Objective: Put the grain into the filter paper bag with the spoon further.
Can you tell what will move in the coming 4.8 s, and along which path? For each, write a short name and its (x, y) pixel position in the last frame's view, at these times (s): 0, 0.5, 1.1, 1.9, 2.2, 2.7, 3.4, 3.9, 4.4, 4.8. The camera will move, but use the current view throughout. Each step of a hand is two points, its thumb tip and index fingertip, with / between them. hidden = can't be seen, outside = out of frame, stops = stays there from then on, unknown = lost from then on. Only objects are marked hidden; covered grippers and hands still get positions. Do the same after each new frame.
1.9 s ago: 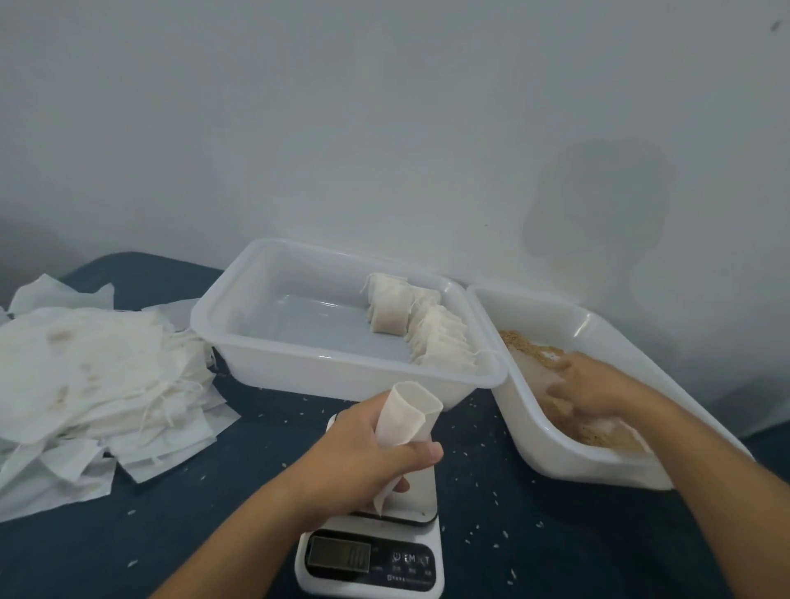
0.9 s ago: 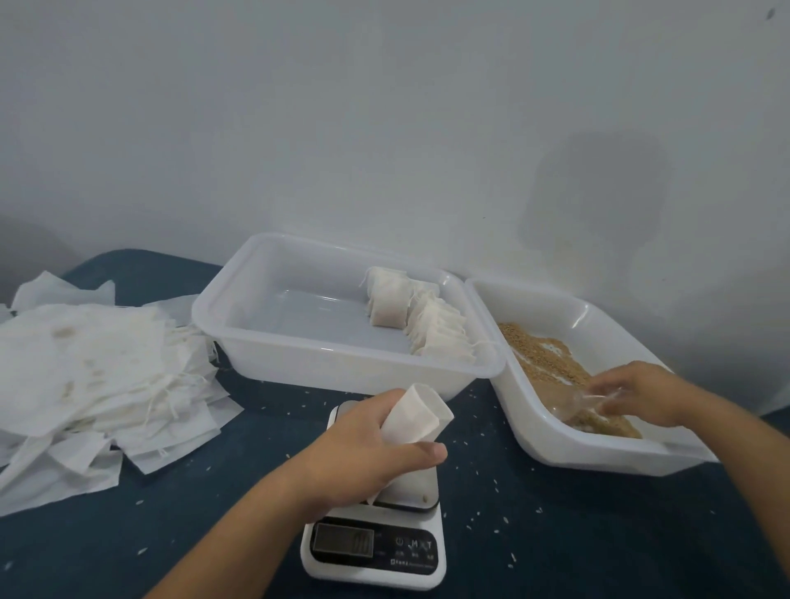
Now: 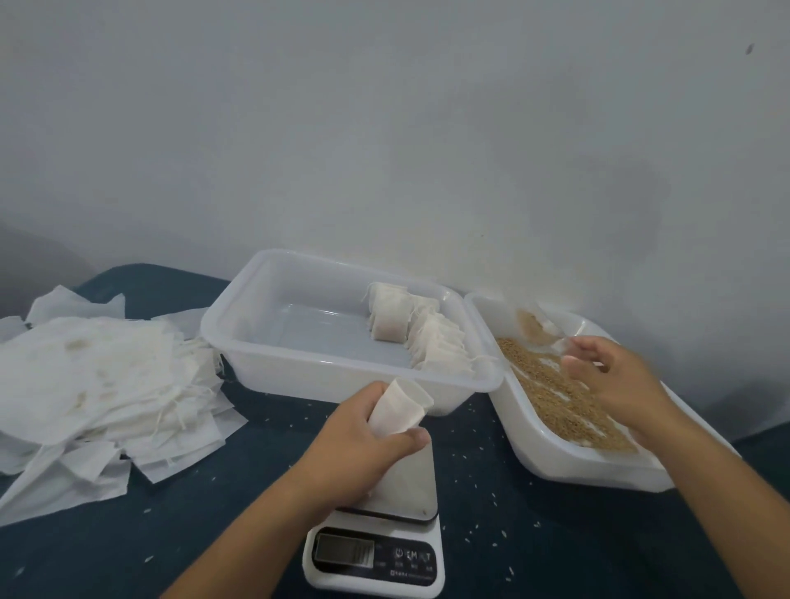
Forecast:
clear plastic scoop: (541, 331) (473, 381) (464, 387) (454, 344) (579, 372) (590, 423) (551, 351) (499, 364) (477, 397) (463, 395)
white filter paper bag: (396, 414) (384, 409) (394, 416) (390, 411) (370, 410) (355, 414) (372, 429) (385, 410) (395, 421) (396, 424)
left hand: (429, 429)/(414, 404) (409, 425)/(393, 402) (417, 431)/(398, 413) (415, 422)/(399, 414) (408, 398)/(401, 397) (389, 377)/(390, 378) (409, 403)/(403, 410) (417, 420)/(401, 407) (426, 434)/(406, 412) (427, 442)/(409, 414)
right hand: (564, 358)/(565, 340) (543, 398)/(520, 366) (528, 382)/(499, 359) (538, 327)/(517, 307) (646, 379)/(625, 356) (632, 432)/(613, 409) (586, 382)/(589, 365) (573, 395)/(552, 359) (549, 398)/(521, 371) (524, 384)/(490, 363)

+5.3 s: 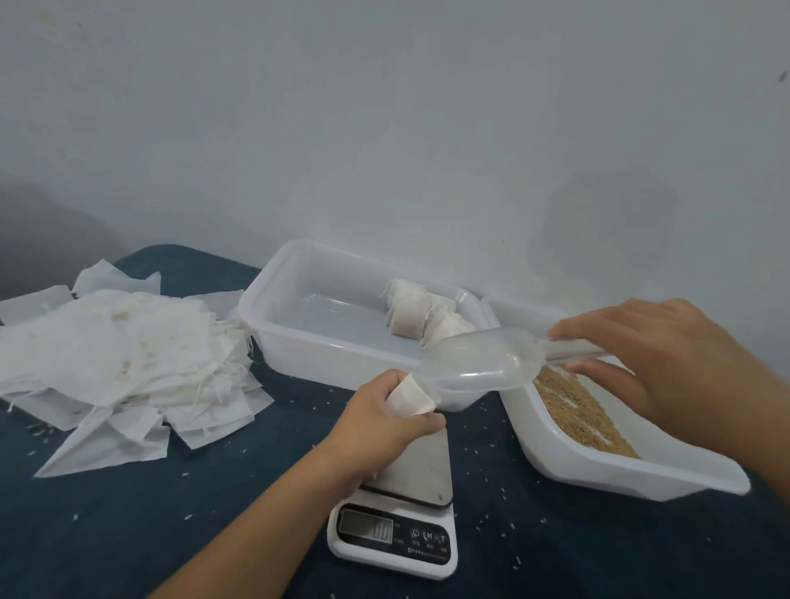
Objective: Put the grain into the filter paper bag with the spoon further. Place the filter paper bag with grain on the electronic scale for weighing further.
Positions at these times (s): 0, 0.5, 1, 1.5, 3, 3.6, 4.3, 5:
clear plastic scoop: (490, 361) (477, 303) (475, 308) (465, 327) (488, 318) (496, 316) (438, 335) (383, 340)
white filter paper bag: (410, 400) (399, 419) (426, 405) (423, 409) (409, 433) (409, 433) (412, 434) (410, 440)
left hand: (444, 414)/(428, 394) (444, 397)/(453, 396) (448, 388)/(460, 388) (418, 387)/(426, 406) (367, 371)/(367, 377) (373, 379)/(373, 385) (389, 414)/(391, 400) (395, 396)/(387, 394)
right hand: (577, 367)/(560, 340) (459, 398)/(469, 381) (441, 389)/(463, 388) (447, 394)/(460, 371) (478, 370)/(482, 365) (483, 369)/(487, 361) (437, 397)/(468, 413) (403, 393)/(424, 396)

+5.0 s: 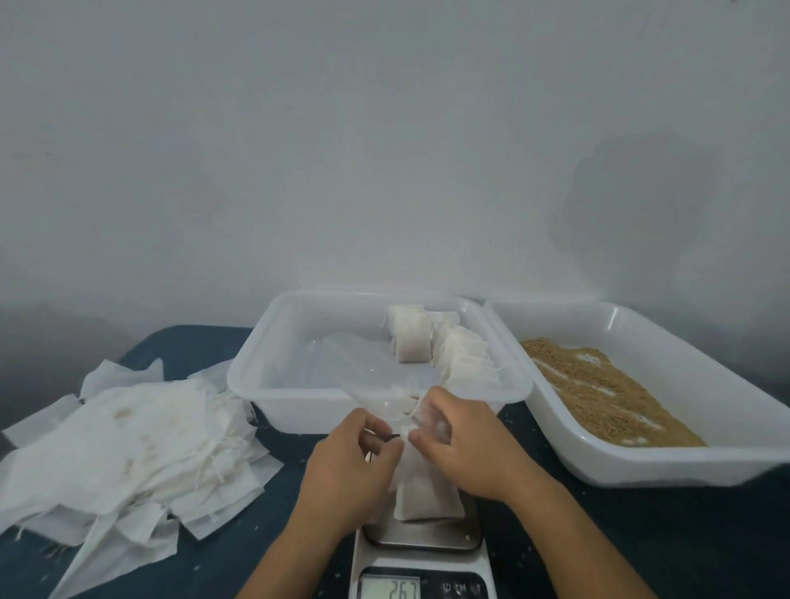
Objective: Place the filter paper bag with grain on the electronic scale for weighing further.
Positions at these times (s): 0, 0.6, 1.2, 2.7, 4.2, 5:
clear plastic scoop: (373, 379) (465, 238) (608, 224) (603, 254) (355, 396) (407, 321)
white filter paper bag: (426, 479) (439, 355) (523, 322) (541, 323) (417, 484) (409, 468)
left hand: (399, 435)/(389, 435) (485, 384)/(480, 375) (549, 335)/(541, 333) (555, 343)/(542, 334) (416, 465)/(415, 454) (368, 428)/(360, 428)
right hand: (405, 431)/(428, 428) (469, 317)/(492, 323) (574, 291)/(597, 300) (580, 317)/(598, 324) (420, 450)/(440, 419) (446, 388)/(467, 368)

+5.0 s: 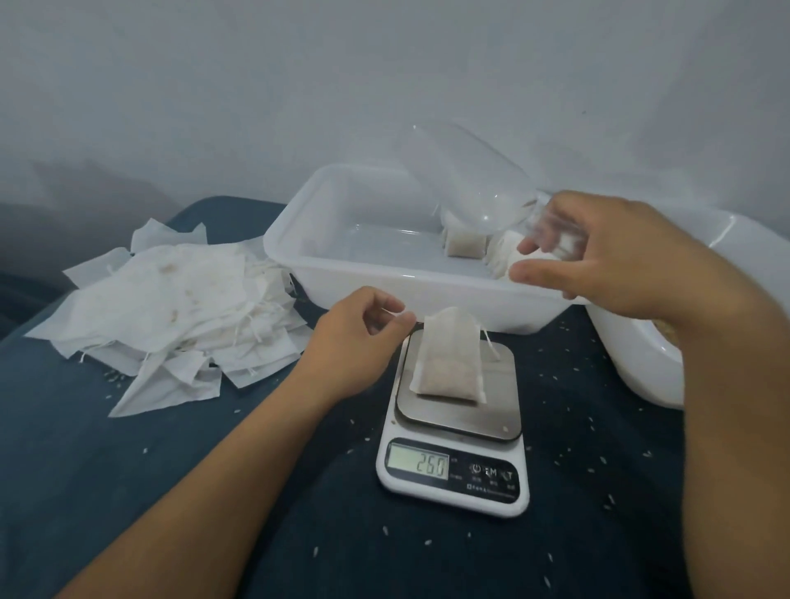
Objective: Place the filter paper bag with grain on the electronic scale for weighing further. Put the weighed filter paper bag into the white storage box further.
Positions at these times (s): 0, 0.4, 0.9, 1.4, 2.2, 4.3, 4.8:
clear plastic scoop: (472, 184) (486, 169) (504, 150) (617, 82) (720, 66) hidden hidden
white filter paper bag: (449, 356) (449, 356) (451, 356) (513, 216) (497, 228) (470, 236) (470, 236)
left hand: (409, 310)/(400, 310) (428, 317)/(419, 310) (445, 327)/(440, 299) (484, 176)/(503, 157) (477, 217)/(480, 219) unknown
right hand: (509, 271)/(539, 251) (520, 257)/(545, 245) (538, 236)/(573, 231) (624, 188)/(657, 193) (703, 169)/(720, 185) unknown

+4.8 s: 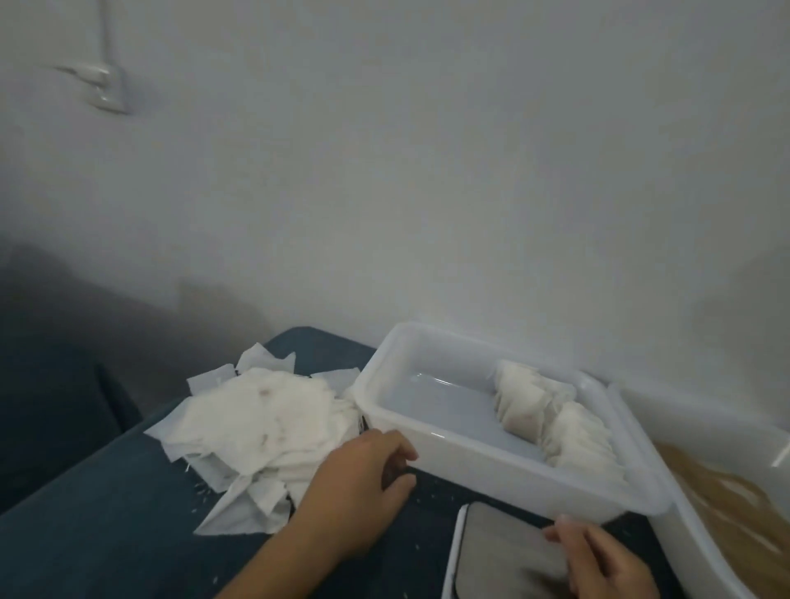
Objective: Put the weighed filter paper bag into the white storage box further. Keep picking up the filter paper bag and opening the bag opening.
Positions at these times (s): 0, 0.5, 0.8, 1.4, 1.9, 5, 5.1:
white filter paper bag: hidden hidden (290, 430) (294, 410) (528, 487) (503, 580) (507, 569)
left hand: (416, 473)/(417, 457) (285, 427)/(279, 399) (304, 438)/(303, 437) (297, 407)/(301, 416) (532, 520)/(523, 521) (529, 598)/(546, 564) (527, 595)/(539, 563)
right hand: (529, 525)/(526, 553) (551, 522)/(538, 544) (551, 527)/(538, 550) (550, 519)/(539, 556) (532, 538)/(520, 576) unknown

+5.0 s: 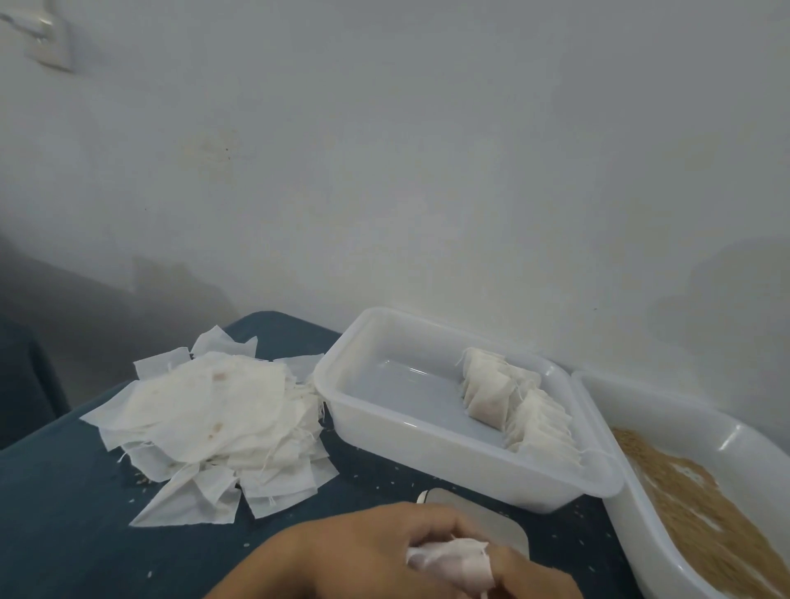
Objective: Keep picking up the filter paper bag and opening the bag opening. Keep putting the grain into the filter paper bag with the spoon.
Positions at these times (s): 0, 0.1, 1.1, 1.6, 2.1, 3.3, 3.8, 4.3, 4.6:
white filter paper bag: (453, 563) (459, 552) hidden hidden hidden hidden hidden hidden (484, 485)

